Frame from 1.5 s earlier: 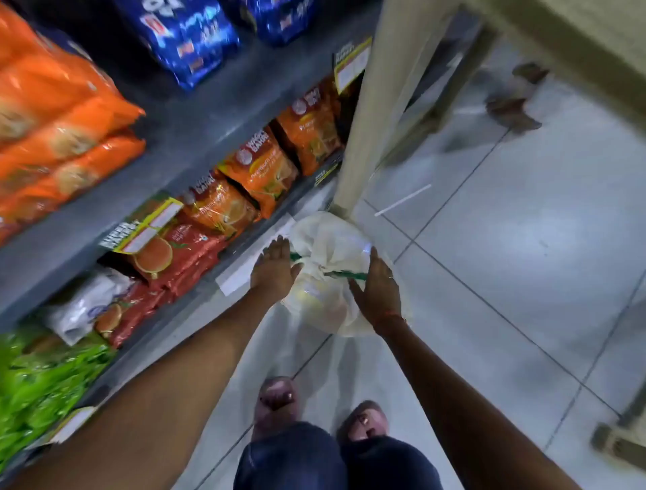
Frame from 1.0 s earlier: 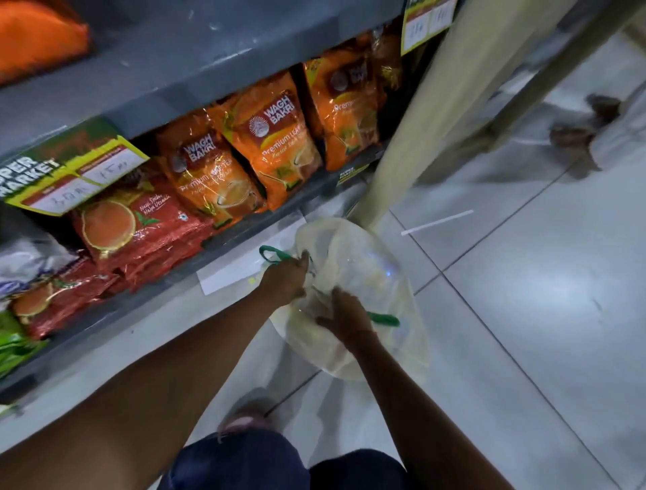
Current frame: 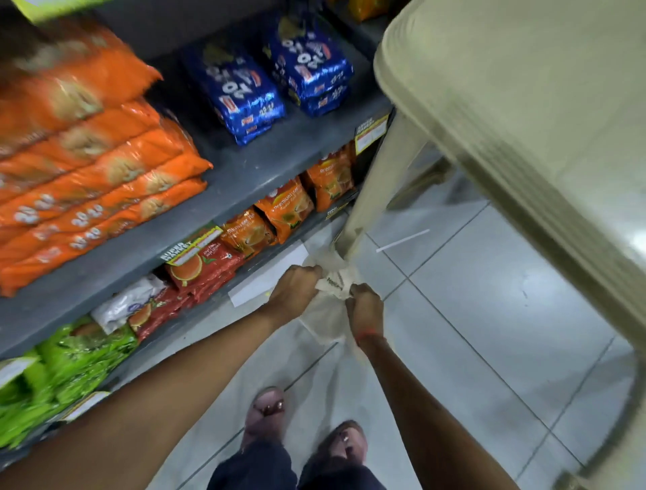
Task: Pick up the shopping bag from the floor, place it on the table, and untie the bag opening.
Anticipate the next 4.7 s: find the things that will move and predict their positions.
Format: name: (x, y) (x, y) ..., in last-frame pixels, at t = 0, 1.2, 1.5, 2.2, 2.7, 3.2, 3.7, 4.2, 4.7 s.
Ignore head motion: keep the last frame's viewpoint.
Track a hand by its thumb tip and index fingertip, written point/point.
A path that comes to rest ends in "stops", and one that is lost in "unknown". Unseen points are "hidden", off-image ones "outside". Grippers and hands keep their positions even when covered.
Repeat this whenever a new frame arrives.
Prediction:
cream cloth bag with green handles: (331, 298) hidden hidden outside outside outside outside outside outside

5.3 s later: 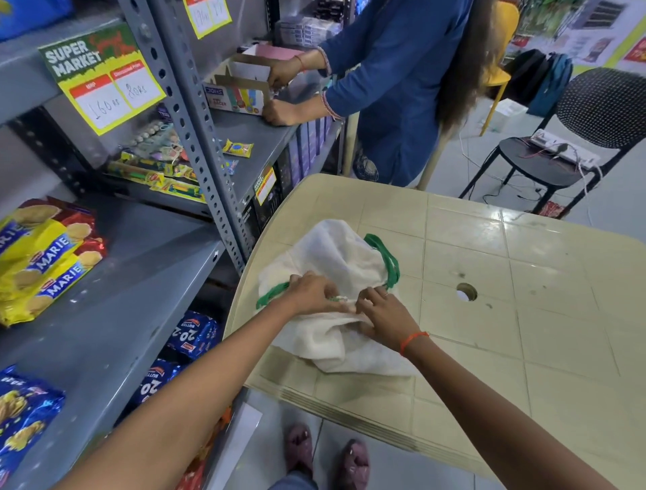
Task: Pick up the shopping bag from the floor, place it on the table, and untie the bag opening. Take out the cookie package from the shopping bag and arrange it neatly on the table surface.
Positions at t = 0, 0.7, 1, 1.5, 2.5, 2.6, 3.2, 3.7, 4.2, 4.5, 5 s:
blue 20-20 cookie pack: hidden hidden hidden hidden hidden hidden (324, 248) (346, 249) (344, 246) (341, 247) (340, 255)
left hand: (351, 308)/(329, 305) (343, 309)/(319, 311) (330, 316)/(326, 294) (301, 274)/(304, 269) (301, 296)/(309, 269) (305, 288)/(305, 271) (281, 245)/(295, 207) (315, 259)/(330, 233) (325, 231)/(309, 221) (333, 235)/(305, 245) (325, 233)/(318, 246)
right hand: (357, 328)/(364, 311) (354, 306)/(344, 292) (339, 334)/(349, 332) (369, 303)/(369, 298) (351, 295)/(349, 282) (356, 290)/(357, 266) (344, 290)/(345, 265) (359, 273)/(372, 227) (355, 269)/(362, 236) (352, 264)/(359, 238) (358, 275)/(374, 249)

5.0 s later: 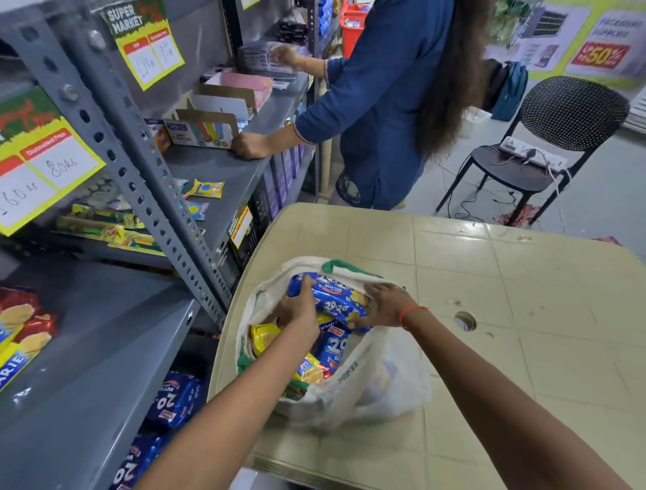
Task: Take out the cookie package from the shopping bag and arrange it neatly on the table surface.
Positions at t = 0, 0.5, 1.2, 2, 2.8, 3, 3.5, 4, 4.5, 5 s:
cream cloth bag with green handles: (333, 354) (341, 365) (324, 352) (330, 350) (335, 349) (340, 356) (311, 349) (311, 349) (311, 349) (327, 354)
blue 20-20 cookie pack: (329, 298) (314, 320) (469, 370) (465, 338) stops
yellow Marie biscuit pack: (298, 362) (298, 362) (298, 362) (298, 362) (282, 350) (305, 334) (421, 342) (482, 445) (478, 430) (481, 413)
blue 20-20 cookie pack: (331, 346) (331, 346) (331, 346) (331, 346) (331, 346) (331, 346) (331, 346) (331, 346) (331, 346) (344, 348)
left hand: (310, 278)/(305, 290) (281, 307)/(297, 322) (461, 370)/(459, 351) (380, 322)/(380, 313) (248, 343)/(246, 341) (254, 340)/(260, 354) (421, 337)/(417, 337) (478, 429)/(457, 423) (471, 409)/(456, 408) (342, 333)/(337, 339)
right hand: (352, 321)/(365, 287) (356, 296)/(356, 309) (484, 368)/(483, 373) (405, 316)/(401, 308) (283, 376)/(300, 348) (306, 341)/(322, 325) (428, 331)/(417, 331) (482, 410)/(491, 415) (478, 397)/(499, 398) (368, 336)/(365, 334)

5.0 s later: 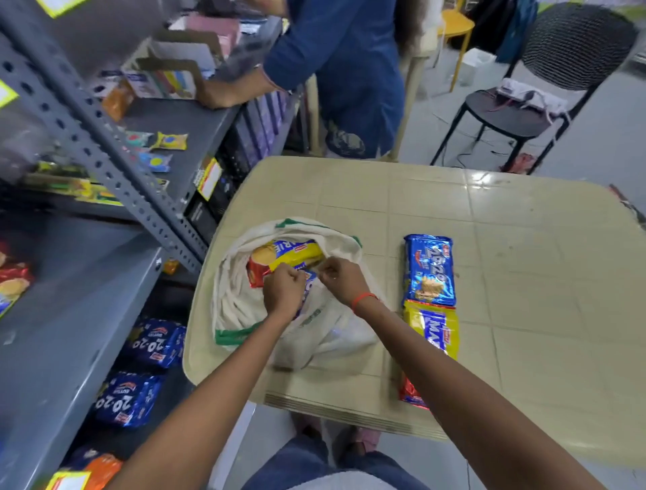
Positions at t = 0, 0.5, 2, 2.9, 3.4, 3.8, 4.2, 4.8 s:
blue 20-20 cookie pack: (305, 288) (293, 290) (499, 275) stops
yellow Marie biscuit pack: (284, 259) (284, 259) (284, 259) (291, 252) (265, 257) (267, 254) (279, 251) (300, 279)
left hand: (301, 273)/(297, 280) (293, 302)/(287, 305) (486, 286)/(480, 269) (268, 259)/(269, 250) (241, 241)/(243, 241) (236, 243)/(246, 238) (247, 243)/(246, 249) (286, 262)/(287, 266)
right hand: (324, 274)/(323, 274) (290, 292)/(303, 272) (517, 282)/(511, 273) (304, 264)/(299, 265) (271, 262)/(276, 270) (268, 252)/(274, 270) (299, 241)/(288, 259) (313, 274)/(305, 277)

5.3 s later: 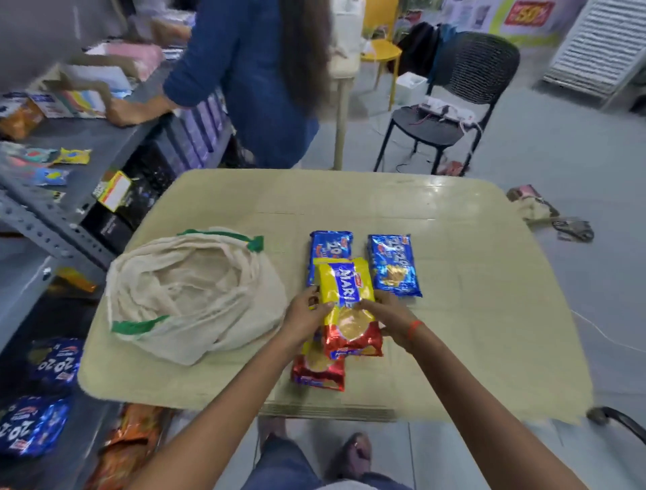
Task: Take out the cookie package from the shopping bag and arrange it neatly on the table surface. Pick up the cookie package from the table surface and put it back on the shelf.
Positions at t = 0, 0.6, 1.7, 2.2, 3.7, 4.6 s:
blue 20-20 cookie pack: (330, 250) (330, 250) (330, 250) (330, 250) (328, 291) (210, 271)
yellow Marie biscuit pack: (319, 362) (319, 362) (405, 328) (414, 326) (400, 309) (400, 309)
blue 20-20 cookie pack: (394, 265) (394, 265) (394, 265) (394, 265) (335, 259) (199, 242)
yellow Marie biscuit pack: (346, 306) (404, 342) (407, 381) (407, 381) (407, 381) hidden
left hand: (337, 308)/(333, 294) (368, 329)/(360, 311) (389, 329)/(382, 325) (379, 290)/(376, 302) (342, 230)/(324, 229) (149, 245)/(158, 262)
right hand: (359, 309)/(358, 301) (397, 325)/(414, 315) (400, 331)/(420, 325) (412, 280)/(429, 281) (327, 276)/(331, 284) (220, 224)/(224, 238)

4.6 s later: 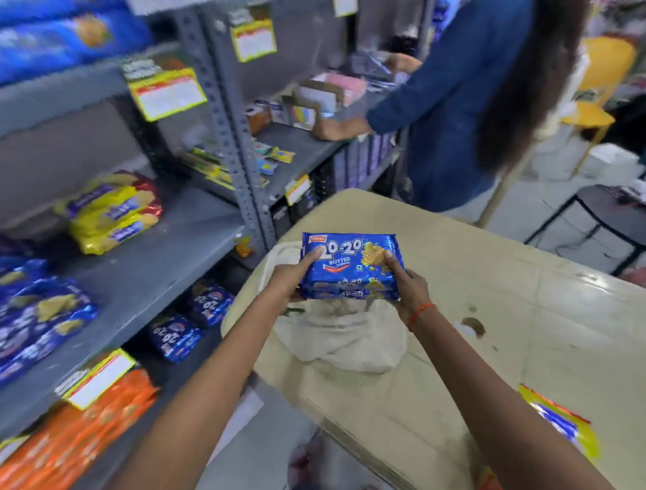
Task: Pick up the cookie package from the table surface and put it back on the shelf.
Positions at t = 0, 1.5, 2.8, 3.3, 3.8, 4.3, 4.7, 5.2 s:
blue 20-20 cookie pack: (349, 290) outside hidden hidden hidden outside stops
yellow Marie biscuit pack: (553, 429) hidden (540, 458) (534, 440) (401, 302) (196, 240) (114, 220) (112, 223)
blue 20-20 cookie pack: (349, 260) outside hidden hidden hidden outside stops
yellow Marie biscuit pack: hidden hidden (500, 459) (490, 448) (387, 336) (213, 276) (146, 251) (146, 251)
left hand: (315, 250)/(312, 264) outside (561, 416)/(526, 396) (518, 396)/(492, 403) (373, 280)/(368, 300) (178, 243)/(196, 258) (97, 224)/(120, 246) (94, 234)/(113, 265)
right hand: (376, 253)/(375, 266) (22, 266)/(56, 288) (548, 478)/outside (557, 456)/(540, 472) (437, 294)/(421, 304) (243, 216)/(249, 232) (157, 192)/(171, 212) (157, 196)/(170, 212)

